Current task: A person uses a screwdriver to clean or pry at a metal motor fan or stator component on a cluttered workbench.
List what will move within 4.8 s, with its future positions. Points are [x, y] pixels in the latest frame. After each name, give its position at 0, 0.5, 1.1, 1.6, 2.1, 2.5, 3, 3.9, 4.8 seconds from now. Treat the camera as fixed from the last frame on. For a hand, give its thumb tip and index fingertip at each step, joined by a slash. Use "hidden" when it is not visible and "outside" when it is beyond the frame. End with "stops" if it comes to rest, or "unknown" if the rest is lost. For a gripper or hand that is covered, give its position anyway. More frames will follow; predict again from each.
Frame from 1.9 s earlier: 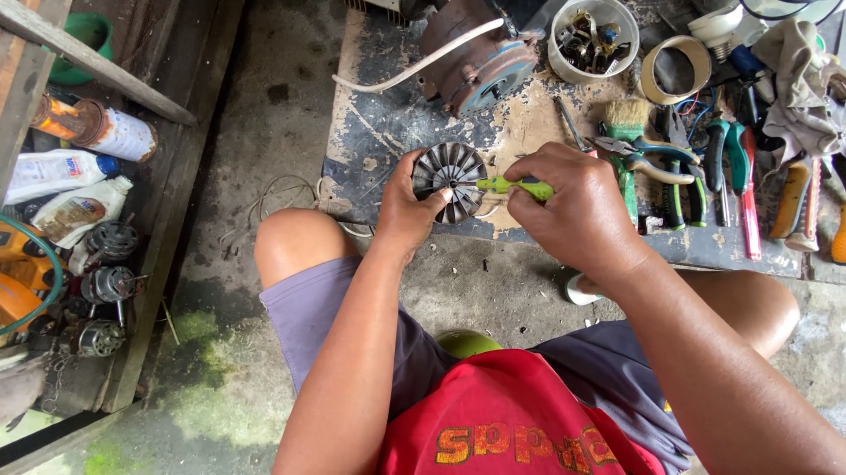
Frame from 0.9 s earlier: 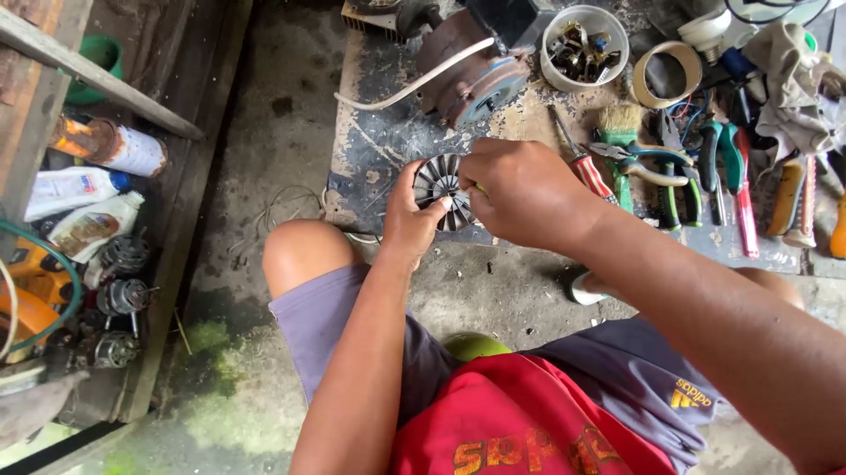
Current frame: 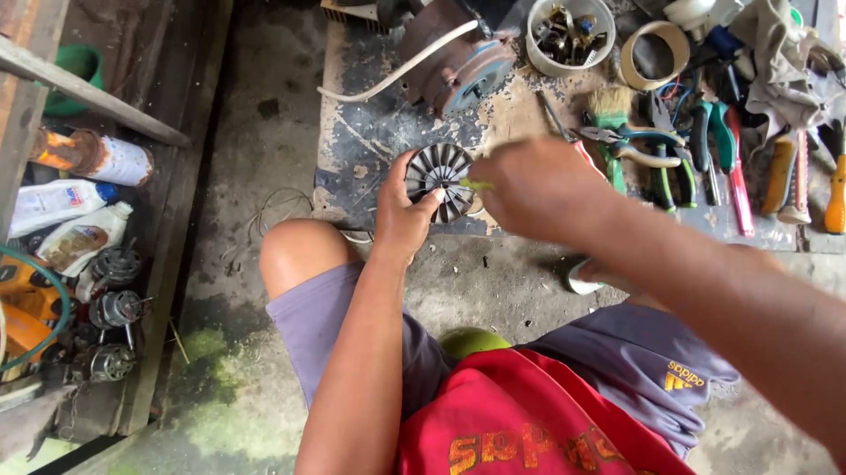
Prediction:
round black finned motor fan: [440, 182] [439, 182] [442, 177] [461, 210] [485, 228] [475, 228] [462, 195] [422, 162] [431, 160]
lime-green handled screwdriver: [480, 186] [466, 179] [610, 187] [688, 117] [703, 127] stops
screwdriver with red stars-and-stripes handle: [579, 149] [579, 149] [579, 149] [579, 149] [579, 149] [579, 149] [579, 149] [579, 149] [499, 216]
left hand: [433, 187]/[419, 151] [437, 184]/[420, 150] [431, 183]/[420, 143] [458, 203]/[468, 176] [479, 215]/[486, 192] [472, 205]/[496, 202] [432, 181]/[431, 190] [414, 162]/[404, 151] [424, 170]/[421, 144]
right hand: [488, 192]/[490, 190] [499, 188]/[483, 192] [616, 205]/[629, 163] [682, 161]/[695, 131] [515, 238]/[514, 227] [508, 240]/[511, 228] [557, 216]/[555, 204] [654, 155]/[648, 141] [518, 248]/[510, 209]

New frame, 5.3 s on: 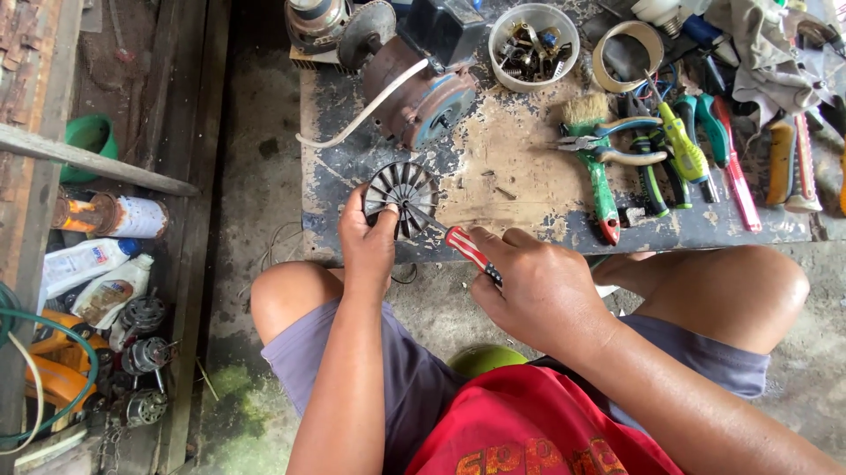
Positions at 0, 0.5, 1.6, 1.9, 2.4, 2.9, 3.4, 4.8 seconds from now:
round black finned motor fan: [402, 199] [404, 200] [408, 200] [407, 199] [397, 205] [450, 233] [490, 248] [515, 279]
screwdriver with red stars-and-stripes handle: [464, 245] [474, 244] [465, 245] [462, 239] [664, 185] [723, 89] [759, 110] [759, 110]
left hand: [392, 207]/[387, 184] [394, 210]/[389, 185] [403, 208]/[403, 180] [400, 207]/[399, 180] [385, 213]/[369, 189] [439, 220]/[453, 220] [490, 248]/[501, 236] [512, 252]/[529, 247]
right hand: [483, 274]/[472, 236] [501, 275]/[476, 226] [481, 275]/[467, 232] [485, 267]/[468, 236] [654, 187]/[678, 150] [679, 131]/[705, 86] [546, 274]/[550, 266] [553, 288]/[557, 286]

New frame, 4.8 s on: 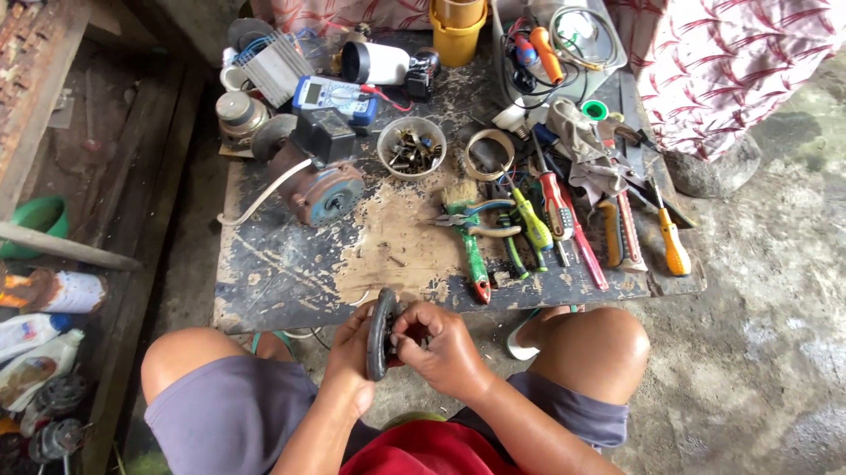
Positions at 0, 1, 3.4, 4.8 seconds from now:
round black finned motor fan: [381, 334] [390, 316] [271, 308] [259, 294]
lime-green handled screwdriver: [526, 211] [526, 211] [361, 347] [302, 328]
left hand: [378, 309]/[395, 305] [383, 301]/[399, 290] [258, 310]/[256, 296] [258, 308]/[255, 299]
right hand: [399, 338]/[399, 336] [418, 314]/[423, 303] [381, 356]/[387, 349] [322, 336]/[326, 325]

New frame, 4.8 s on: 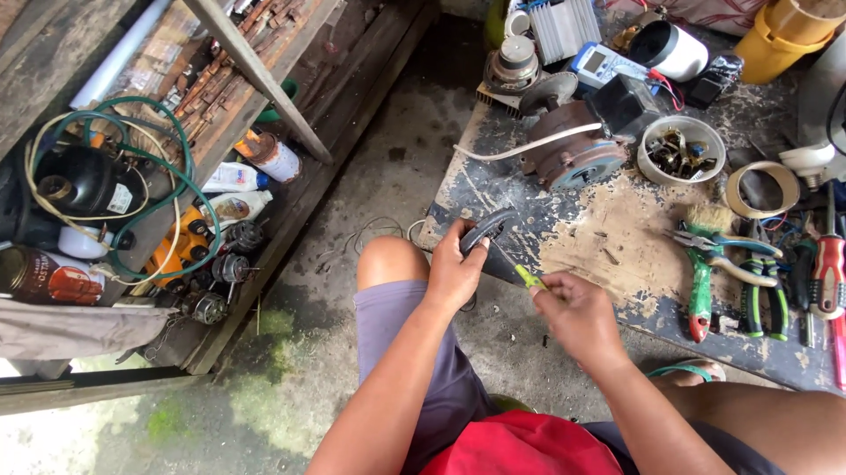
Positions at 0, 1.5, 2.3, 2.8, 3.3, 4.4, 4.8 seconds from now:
round black finned motor fan: [488, 230] [506, 235] [509, 235] [509, 227] [510, 232] [508, 226] [494, 216]
lime-green handled screwdriver: [527, 277] [543, 291] [548, 290] [704, 252] [571, 420] stops
left hand: [483, 241]/[481, 232] [502, 251]/[493, 238] [505, 249]/[495, 237] [502, 244]/[491, 234] [504, 253]/[494, 237] [504, 242]/[496, 230] [501, 229]/[485, 220]
right hand: [536, 292]/[538, 284] [563, 299]/[558, 283] [563, 299]/[564, 277] [694, 248]/[712, 231] [519, 240]/[508, 249] [610, 370]/[605, 368] [595, 398]/[595, 399]

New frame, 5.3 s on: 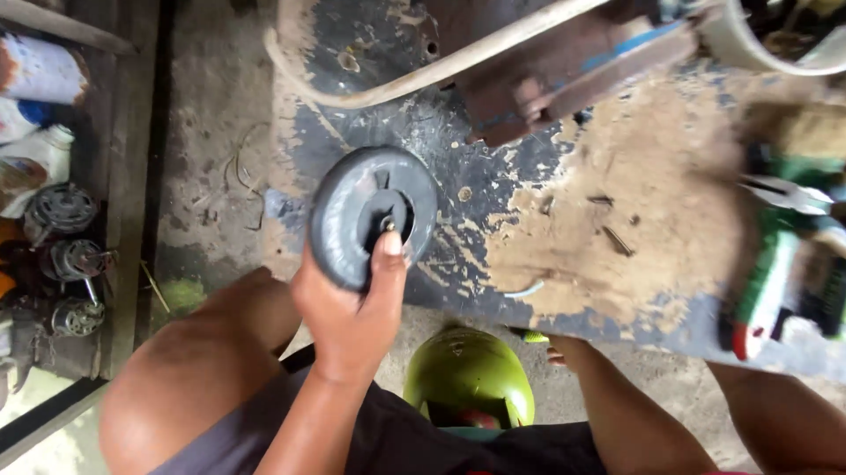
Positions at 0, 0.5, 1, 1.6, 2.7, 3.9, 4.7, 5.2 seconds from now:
round black finned motor fan: [374, 218] [372, 199] [381, 208] [378, 219] [458, 326] [483, 340] [503, 319] [507, 307]
lime-green handled screwdriver: [534, 338] [543, 334] [552, 330] [512, 305] outside outside stops
left hand: [394, 235]/[358, 205] [389, 226]/[356, 200] [390, 232]/[366, 204] [384, 248]/[367, 212] [474, 367]/[435, 323] [480, 400]/[463, 343] [492, 395]/[483, 348] [497, 382]/[484, 342]
right hand: [552, 336]/[548, 334] [539, 357]/[542, 358] [534, 324]/[534, 321] [514, 322]/[515, 324] outside [509, 313]/[499, 312] [517, 324]/[514, 310] [521, 319]/[516, 296]

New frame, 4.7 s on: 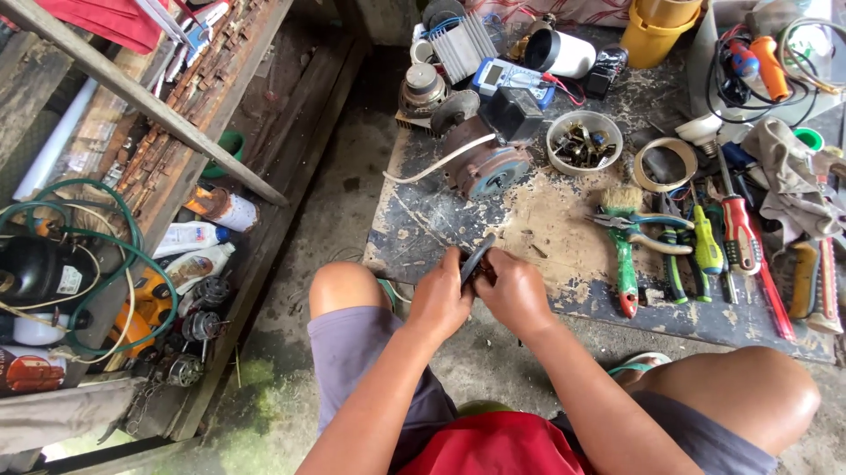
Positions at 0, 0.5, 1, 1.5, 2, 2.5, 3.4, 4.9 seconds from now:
left hand: [469, 288]/[464, 264] [472, 284]/[465, 264] [477, 283]/[467, 266] [476, 282]/[467, 264] [476, 280]/[469, 264] [476, 280]/[468, 264] [474, 278]/[464, 255] [469, 267]/[457, 247]

